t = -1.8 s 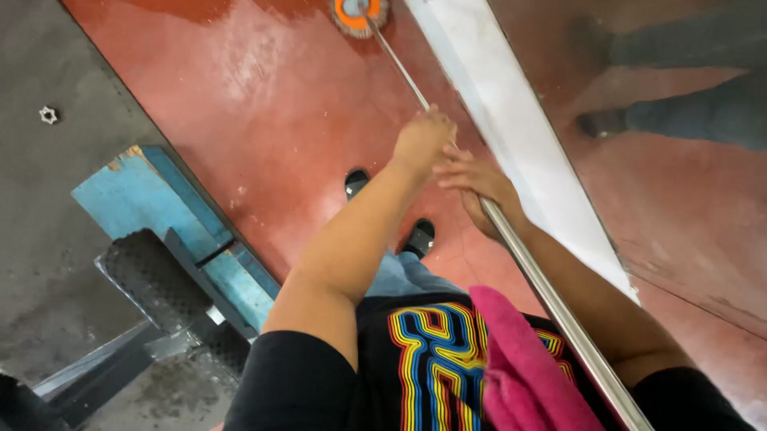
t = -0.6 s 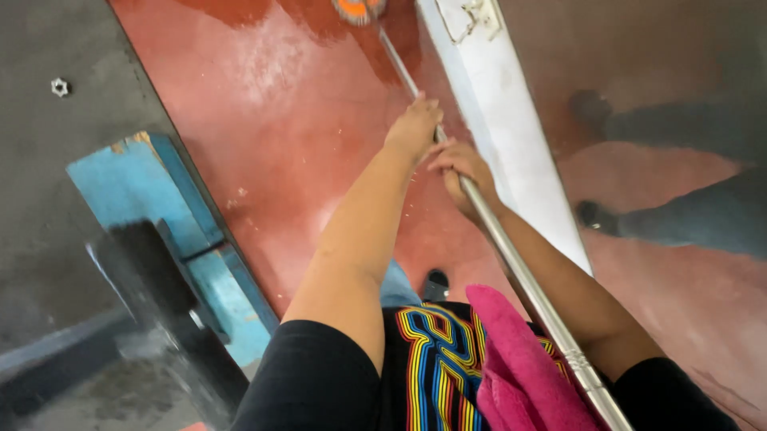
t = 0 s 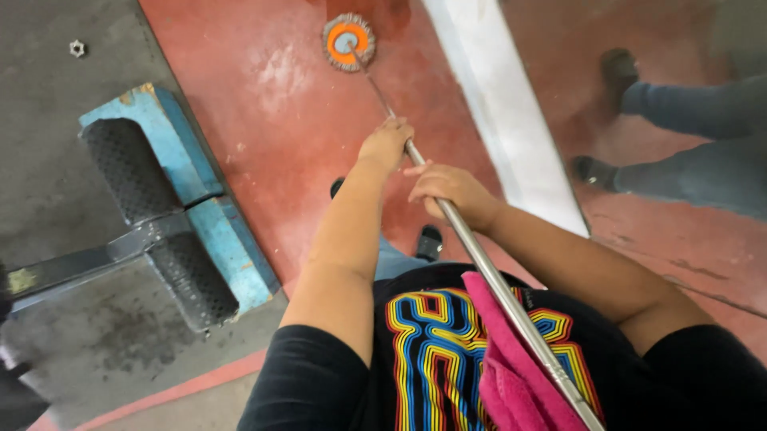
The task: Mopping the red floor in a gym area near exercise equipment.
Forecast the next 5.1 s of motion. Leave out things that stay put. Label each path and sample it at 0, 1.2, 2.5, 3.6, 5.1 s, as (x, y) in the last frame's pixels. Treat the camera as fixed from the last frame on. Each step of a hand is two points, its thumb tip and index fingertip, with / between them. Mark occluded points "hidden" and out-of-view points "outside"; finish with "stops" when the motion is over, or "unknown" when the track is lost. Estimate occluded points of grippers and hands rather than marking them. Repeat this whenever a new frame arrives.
spin mop with orange head and steel handle: (453, 215) (367, 107) (326, 78) (383, 182) (196, 37)
left hand: (403, 153)/(409, 137) (331, 61)/(328, 51) (292, 60)/(292, 45) (345, 154)/(346, 135) outside
right hand: (418, 191)/(411, 195) (317, 70)/(303, 71) (257, 47)/(246, 40) (336, 173)/(327, 175) (129, 0)/outside

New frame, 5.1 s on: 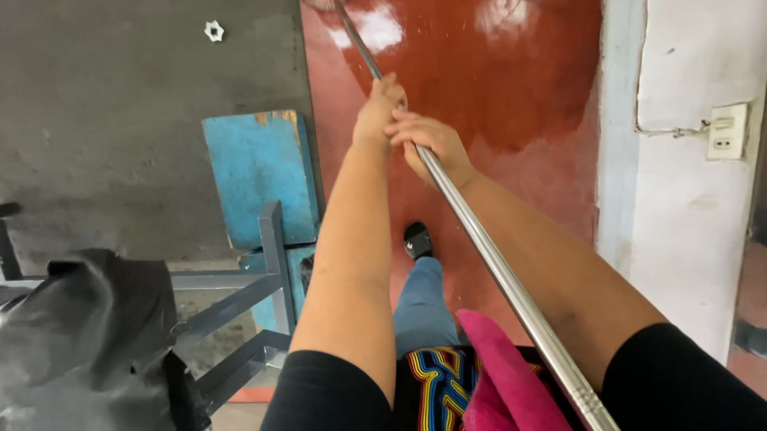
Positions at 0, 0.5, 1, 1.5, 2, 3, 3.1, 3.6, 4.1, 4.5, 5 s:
spin mop with orange head and steel handle: (439, 176) (462, 283) (483, 417) outside outside (491, 392) (489, 414) outside outside (467, 422) outside
left hand: (393, 93)/(392, 77) (412, 211)/(416, 209) (430, 334)/(434, 332) (424, 352)/(426, 352) (447, 381)/(448, 368) (453, 321)/(459, 313) (456, 340)/(459, 332) (444, 417)/(448, 412) (440, 387)/(446, 388) (429, 337)/(430, 335) (423, 424)/(422, 422)
right hand: (408, 144)/(397, 143) (439, 297)/(431, 300) outside outside outside (469, 396)/(468, 394) (470, 426)/(467, 425) outside outside outside outside

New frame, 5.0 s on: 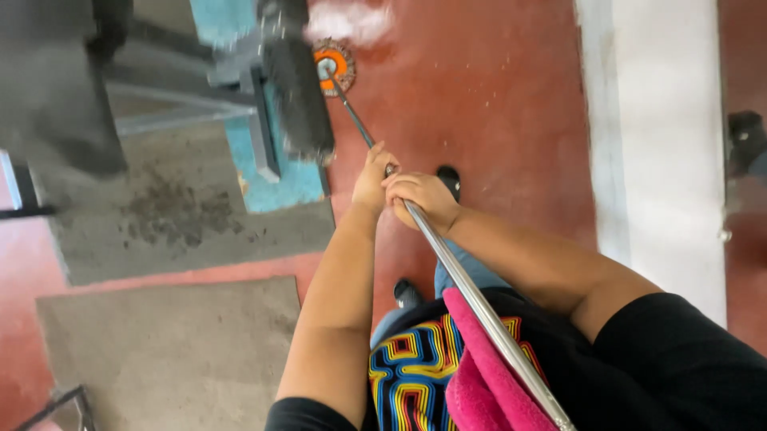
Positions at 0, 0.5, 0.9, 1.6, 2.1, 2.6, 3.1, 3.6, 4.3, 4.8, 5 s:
spin mop with orange head and steel handle: (422, 223) (426, 317) (423, 309) (469, 311) (499, 235) (533, 206) (486, 149) (450, 151) (462, 339) (464, 349) (465, 299)
left hand: (397, 171)/(396, 167) (402, 257)/(401, 253) (394, 252)/(396, 249) (437, 254)/(437, 248) (472, 180)/(461, 175) (507, 153)/(497, 151) (468, 96)/(464, 92) (449, 99)/(441, 92) (456, 272)/(460, 262) (462, 275)/(462, 266) (469, 235)/(465, 225)
right hand: (392, 198)/(390, 203) (390, 311)/(389, 319) (387, 300)/(384, 302) (437, 296)/(430, 298) (468, 205)/(466, 209) (516, 161)/(510, 167) (470, 94)/(468, 89) (437, 89)/(432, 92) (460, 330)/(454, 333) (467, 334)/(460, 339) (469, 273)/(463, 275)

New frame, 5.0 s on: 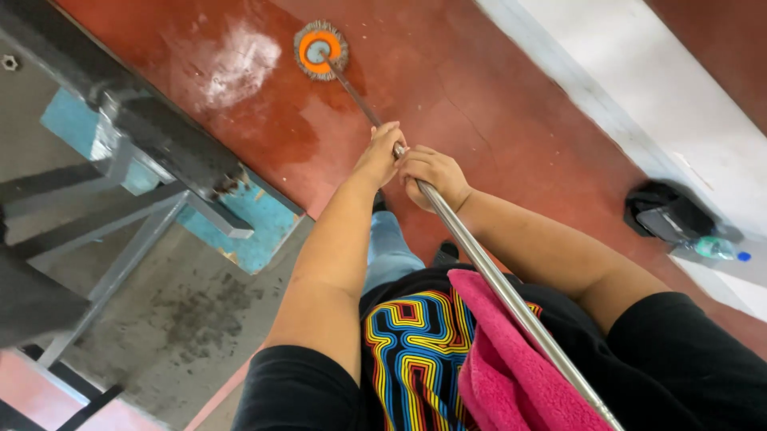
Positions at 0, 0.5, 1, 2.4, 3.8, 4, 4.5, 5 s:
spin mop with orange head and steel handle: (436, 202) (375, 105) (382, 89) (506, 96) (562, 158) (577, 184) (568, 150) (507, 1)
left hand: (409, 152)/(400, 147) (354, 61)/(346, 60) (349, 45)/(349, 45) (455, 64)/(447, 61) (514, 121)/(510, 109) (513, 143)/(511, 136) (505, 117)/(510, 108) outside
right hand: (406, 177)/(404, 182) (333, 60)/(330, 68) (339, 49)/(333, 45) (479, 47)/(475, 57) (555, 131)/(552, 139) (586, 168)/(582, 176) (558, 117)/(553, 124) outside

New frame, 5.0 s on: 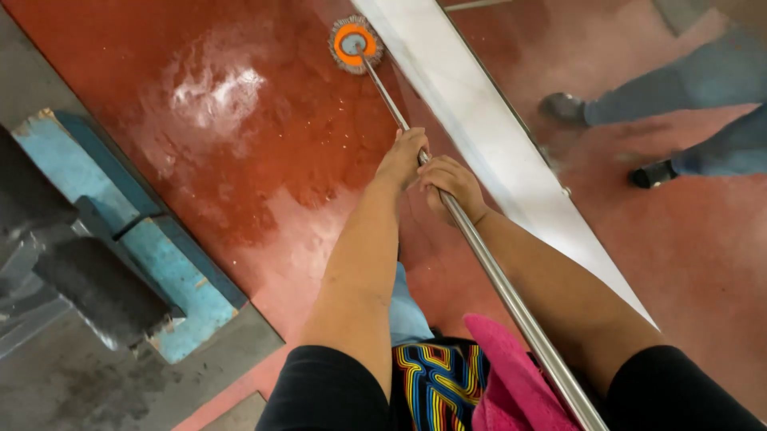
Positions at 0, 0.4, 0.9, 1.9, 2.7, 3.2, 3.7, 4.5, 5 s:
spin mop with orange head and steel handle: (458, 213) (423, 140) (433, 148) outside outside (563, 354) outside outside (519, 342)
left hand: (431, 159)/(422, 156) (399, 93)/(388, 91) (396, 104)/(394, 96) (532, 354)/(535, 343) (500, 369)/(497, 359) (508, 283)/(506, 282) (509, 354)/(509, 353) (490, 357)/(495, 353) (457, 275)/(463, 274)
right hand: (425, 183)/(424, 190) (388, 99)/(385, 108) (401, 114)/(392, 114) outside outside (558, 359)/(552, 366) outside outside (501, 349)/(501, 358)

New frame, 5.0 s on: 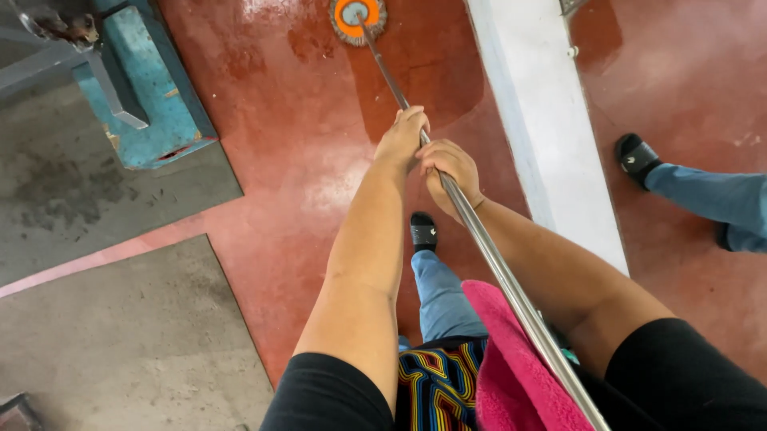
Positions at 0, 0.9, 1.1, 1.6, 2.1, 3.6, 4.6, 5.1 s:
spin mop with orange head and steel handle: (457, 198) (443, 365) (443, 367) (418, 245) (404, 197) (371, 270) (232, 137) (240, 200)
left hand: (420, 132)/(426, 131) (406, 283)/(412, 288) (407, 283)/(413, 288) (380, 176)/(385, 177) (363, 145)/(368, 139) (335, 204)/(341, 205) (219, 97)/(219, 88) (228, 149)/(227, 142)
right hand: (427, 163)/(424, 175) (411, 374)/(406, 385) (406, 370)/(399, 379) (373, 228)/(369, 237) (364, 166)/(361, 177) (316, 259)/(319, 266) (138, 84)/(152, 100) (156, 172)/(164, 183)

